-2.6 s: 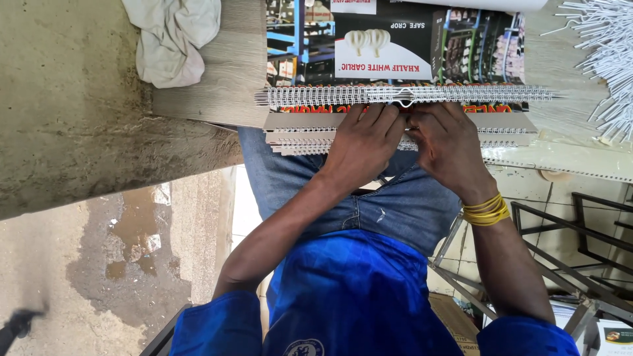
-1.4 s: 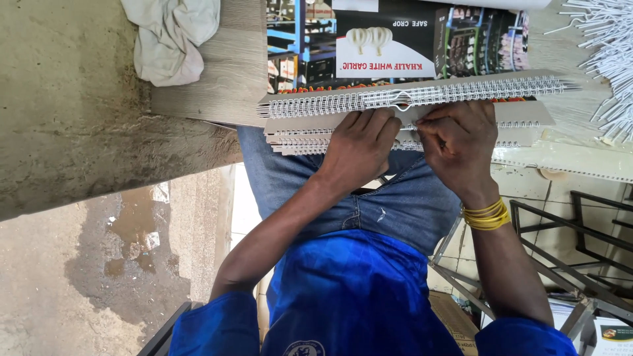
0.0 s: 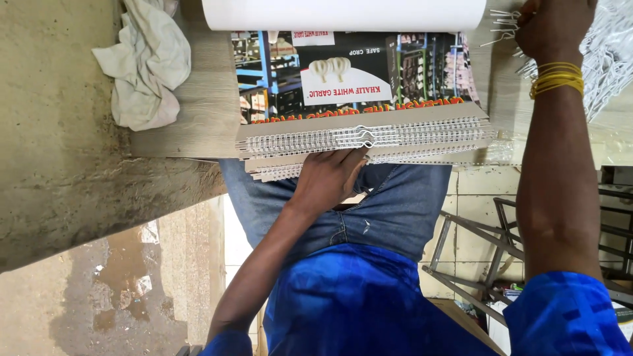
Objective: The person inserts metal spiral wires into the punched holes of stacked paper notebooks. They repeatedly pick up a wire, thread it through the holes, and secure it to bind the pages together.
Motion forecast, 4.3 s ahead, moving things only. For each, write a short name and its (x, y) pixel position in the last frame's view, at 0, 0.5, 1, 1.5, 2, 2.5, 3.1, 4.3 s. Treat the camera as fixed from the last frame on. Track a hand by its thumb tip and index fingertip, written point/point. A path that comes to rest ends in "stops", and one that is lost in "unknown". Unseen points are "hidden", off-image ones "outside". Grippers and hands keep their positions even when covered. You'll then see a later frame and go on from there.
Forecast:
white wire hanger hook: hidden hidden hidden (415, 155) (391, 146) (384, 149) (366, 150) (342, 148)
left hand: (363, 160)/(367, 147) (363, 160)/(368, 147) (366, 159)/(370, 141) (350, 153)/(365, 132) (351, 154)/(349, 142) (337, 153)/(338, 158) (325, 158)/(334, 153) (316, 147)/(324, 145)

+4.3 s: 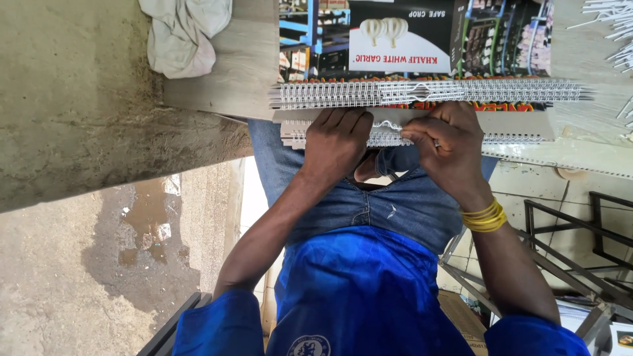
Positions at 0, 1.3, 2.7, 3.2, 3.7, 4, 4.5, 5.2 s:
stack of spiral-bound calendars: (415, 79) (418, 79) (413, 79) (408, 80) (415, 64) (423, 69) (414, 75) (417, 82)
white wire hanger hook: (386, 123) (417, 130) hidden hidden hidden hidden hidden hidden
white wire hanger hook: hidden hidden hidden hidden hidden (429, 132) (416, 123) (436, 124)
left hand: (357, 119)/(366, 117) (400, 125)/(407, 130) (390, 128)/(398, 111) (391, 124)/(396, 114) (392, 103)/(411, 87) (421, 132)/(412, 109) (404, 122)/(393, 122) (382, 134)/(385, 122)
right hand: (404, 128)/(405, 127) (426, 126)/(431, 131) (565, 53)/(563, 65) outside unknown

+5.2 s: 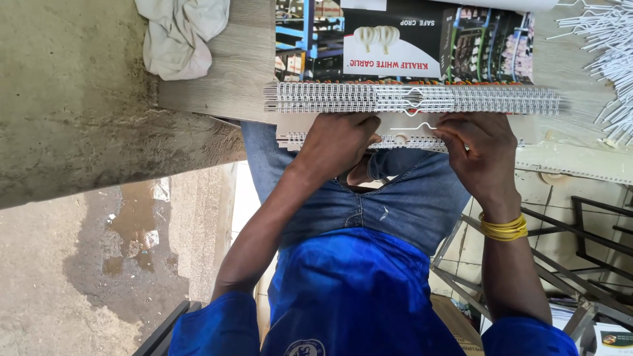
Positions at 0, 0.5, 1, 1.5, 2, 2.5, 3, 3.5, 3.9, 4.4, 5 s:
white wire hanger hook: (424, 125) (425, 111) (431, 122) (420, 133) (394, 127) (398, 124) (412, 127) stops
left hand: (374, 135)/(376, 123) (378, 118)/(370, 116) (360, 139)/(380, 124) (378, 129)/(378, 126) (362, 122)/(367, 124) (374, 117)/(383, 117) (390, 133)/(408, 126) (387, 132)/(408, 128) stops
right hand: (436, 126)/(437, 127) (437, 116)/(439, 117) (446, 130)/(447, 130) (432, 134)/(433, 138) (404, 130)/(407, 134) (406, 132)/(414, 122) (419, 125)/(420, 128) (412, 127)/(419, 128) (415, 122)/(417, 131) (411, 129)/(418, 131) (421, 126)/(423, 137)

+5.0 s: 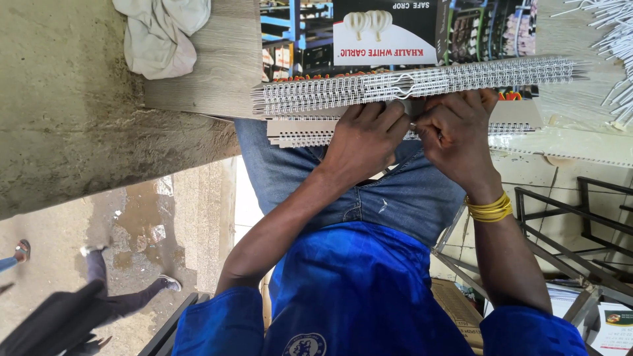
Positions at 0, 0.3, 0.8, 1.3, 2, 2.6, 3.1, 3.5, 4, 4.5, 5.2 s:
stack of spiral-bound calendars: (400, 73) (400, 74) (404, 74) (401, 76) (399, 77) (397, 82) (396, 82) (397, 80) (400, 59) (405, 60) (399, 74)
white wire hanger hook: hidden hidden hidden hidden hidden hidden hidden hidden (440, 133) (430, 119) (433, 121)
left hand: (383, 127)/(401, 123) (398, 118)/(404, 124) (398, 122)/(400, 122) (397, 122)/(396, 123) (419, 137)/(415, 138) (393, 133)/(401, 128) (395, 132)/(399, 130) (398, 128)/(401, 127) (428, 123)/(421, 112) (423, 116)/(415, 109) (377, 128)/(371, 113)
right hand: (420, 117)/(422, 129) (419, 118)/(427, 121) (417, 121)/(430, 129) (414, 125)/(431, 130) (426, 116)/(428, 125) outside outside unknown

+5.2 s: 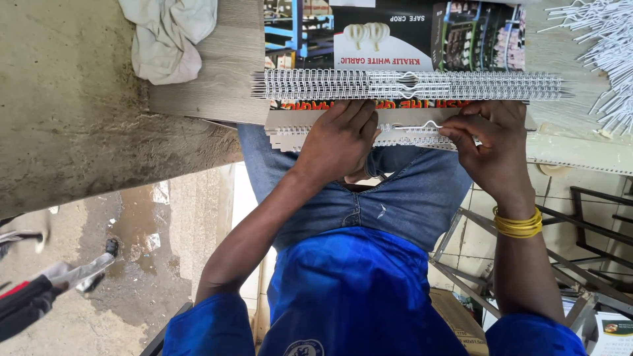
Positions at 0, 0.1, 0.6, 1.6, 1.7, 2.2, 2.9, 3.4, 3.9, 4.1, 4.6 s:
white wire hanger hook: (430, 123) (429, 118) (427, 124) (419, 131) (417, 131) (396, 130) (396, 129) (406, 132) (408, 133) (402, 128) (387, 127)
left hand: (376, 129)/(371, 115) (370, 125)/(370, 116) (363, 125)/(370, 125) (384, 130)/(373, 129) (384, 130)/(374, 127) (363, 121)/(362, 124) (385, 124)/(382, 124) (399, 127)/(399, 130) (389, 131)/(403, 126) (369, 128)/(387, 121) (340, 124)/(351, 120)
right hand: (442, 126)/(444, 125) (442, 124)/(444, 124) (440, 129)/(443, 127) (436, 133)/(432, 136) (431, 134)/(429, 136) (411, 133)/(408, 136) (406, 131)/(410, 125) (410, 124)/(412, 130) (413, 120)/(412, 129) (415, 120)/(412, 127) (404, 128)/(405, 136)

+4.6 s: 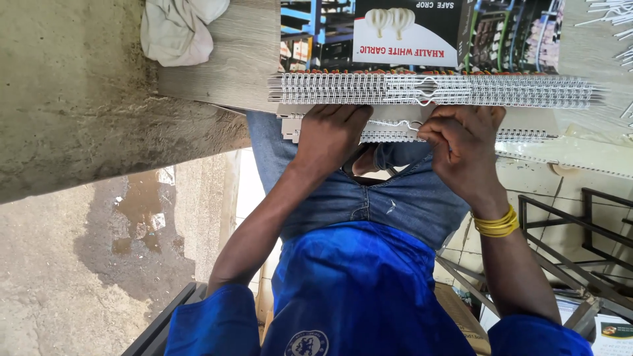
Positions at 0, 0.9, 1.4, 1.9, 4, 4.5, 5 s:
white wire hanger hook: (405, 123) (423, 124) (428, 122) hidden hidden hidden hidden
left hand: (355, 117)/(366, 113) (410, 123)/(416, 124) (401, 124)/(421, 116) (415, 116)/(422, 120) (375, 153)/(406, 129) (386, 136)/(404, 130) (395, 123)/(425, 110)
right hand: (423, 125)/(424, 133) (427, 119)/(431, 120) (431, 117)/(433, 122) (439, 116)/(439, 126) outside unknown

